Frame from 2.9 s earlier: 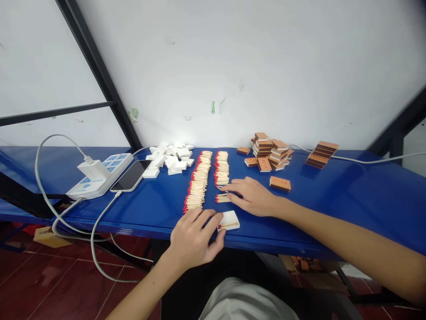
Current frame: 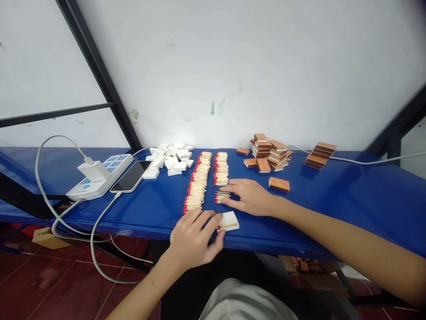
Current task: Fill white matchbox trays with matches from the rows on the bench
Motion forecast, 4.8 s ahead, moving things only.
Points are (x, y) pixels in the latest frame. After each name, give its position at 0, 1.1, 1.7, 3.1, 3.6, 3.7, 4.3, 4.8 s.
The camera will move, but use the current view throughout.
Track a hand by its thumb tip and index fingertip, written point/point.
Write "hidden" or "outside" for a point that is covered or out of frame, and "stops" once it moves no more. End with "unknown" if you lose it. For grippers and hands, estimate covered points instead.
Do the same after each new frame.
right hand: (222, 200)/(220, 193) (222, 203)/(219, 204) (224, 205)/(221, 204) (225, 204)/(222, 207) (229, 205)/(224, 208) (228, 205)/(224, 208) (232, 204)/(223, 207) (232, 202)/(224, 205)

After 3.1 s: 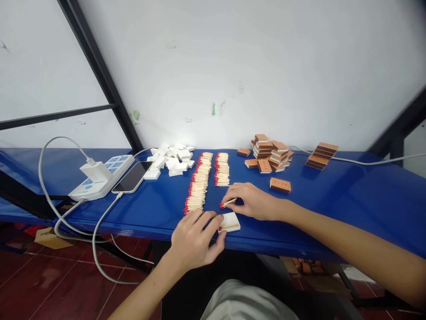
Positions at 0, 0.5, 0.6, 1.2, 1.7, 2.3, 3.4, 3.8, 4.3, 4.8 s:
small bunch of red-tipped matches: (228, 203) (229, 203) (229, 203) (229, 203) (229, 202) (233, 189) (226, 221) (225, 224) (226, 224) (227, 220)
left hand: (221, 230)/(224, 220) (221, 230)/(224, 220) (221, 230)/(224, 220) (221, 230)/(224, 220) (221, 230)/(224, 219) (221, 230)/(225, 211) (220, 231)/(225, 210) (220, 231)/(225, 210) (218, 231)/(223, 220) (217, 229)/(224, 215)
right hand: (226, 205)/(223, 208) (230, 205)/(225, 209) (229, 206)/(225, 209) (233, 205)/(225, 207) (233, 202)/(225, 205) (233, 192)/(230, 193) (226, 227)/(222, 230) (226, 221)/(224, 227) (229, 219)/(225, 229) (237, 205)/(225, 203)

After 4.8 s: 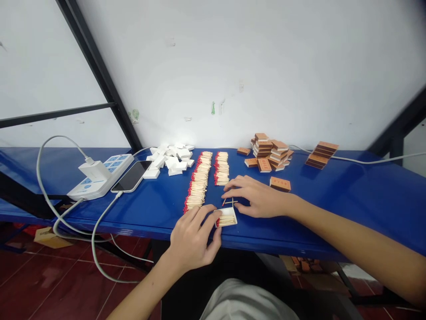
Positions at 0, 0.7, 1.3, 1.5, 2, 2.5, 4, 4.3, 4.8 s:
few red-tipped matches: (229, 202) (232, 199) (231, 204) (233, 203) (226, 216) (225, 217) hidden hidden hidden
right hand: (236, 204)/(225, 202) (236, 200)/(236, 201) (238, 203)/(237, 204) (239, 204)/(239, 205) (229, 218)/(229, 217) (226, 210)/(230, 210) (231, 192)/(232, 195) (232, 193)/(229, 196) (227, 193)/(229, 195)

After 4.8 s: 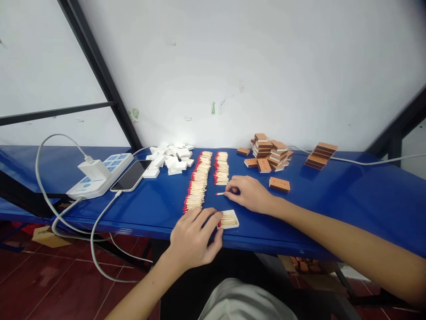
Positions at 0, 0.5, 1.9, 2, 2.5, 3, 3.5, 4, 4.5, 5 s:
right hand: (227, 193)/(229, 195) (227, 191)/(223, 186) (230, 190)/(224, 183) (229, 190)/(223, 182) (228, 193)/(222, 187) (228, 193)/(223, 190) (228, 194)/(224, 192) (228, 193)/(222, 185) stops

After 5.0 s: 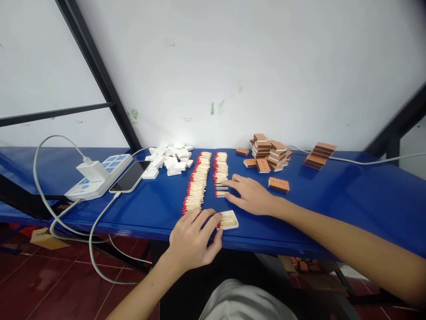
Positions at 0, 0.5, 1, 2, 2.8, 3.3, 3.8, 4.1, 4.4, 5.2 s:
small bunch of red-tipped matches: (222, 192) (222, 192) (221, 195) (223, 197) (226, 200) (226, 209) (223, 216) stops
left hand: (218, 229)/(222, 217) (217, 230)/(223, 218) (217, 229)/(222, 217) (218, 230)/(223, 218) (216, 227)/(220, 213) (215, 226)/(217, 206) (216, 228)/(221, 214) stops
right hand: (226, 194)/(221, 185) (223, 196)/(220, 191) (223, 196)/(221, 198) (225, 197)/(221, 200) (230, 201)/(225, 203) (229, 212)/(225, 211) (226, 216)/(222, 218) (226, 215)/(223, 217) (226, 217)/(224, 218) (229, 201)/(228, 202)

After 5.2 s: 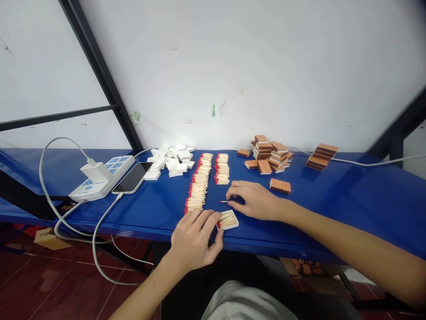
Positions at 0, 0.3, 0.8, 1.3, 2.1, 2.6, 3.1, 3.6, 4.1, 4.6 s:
single red-tipped match: (226, 202) (227, 203) (225, 198) (226, 215) hidden hidden hidden hidden hidden hidden
small bunch of red-tipped matches: hidden hidden hidden hidden (221, 182) (221, 184) (221, 188) stops
right hand: (230, 202)/(230, 203) (230, 197)/(230, 197) (230, 198)/(231, 201) (229, 212)/(232, 216) (231, 195)/(223, 189) (228, 193)/(223, 182) (227, 201)/(222, 188) (227, 198)/(222, 188) (227, 197)/(219, 190) (228, 200)/(219, 190)

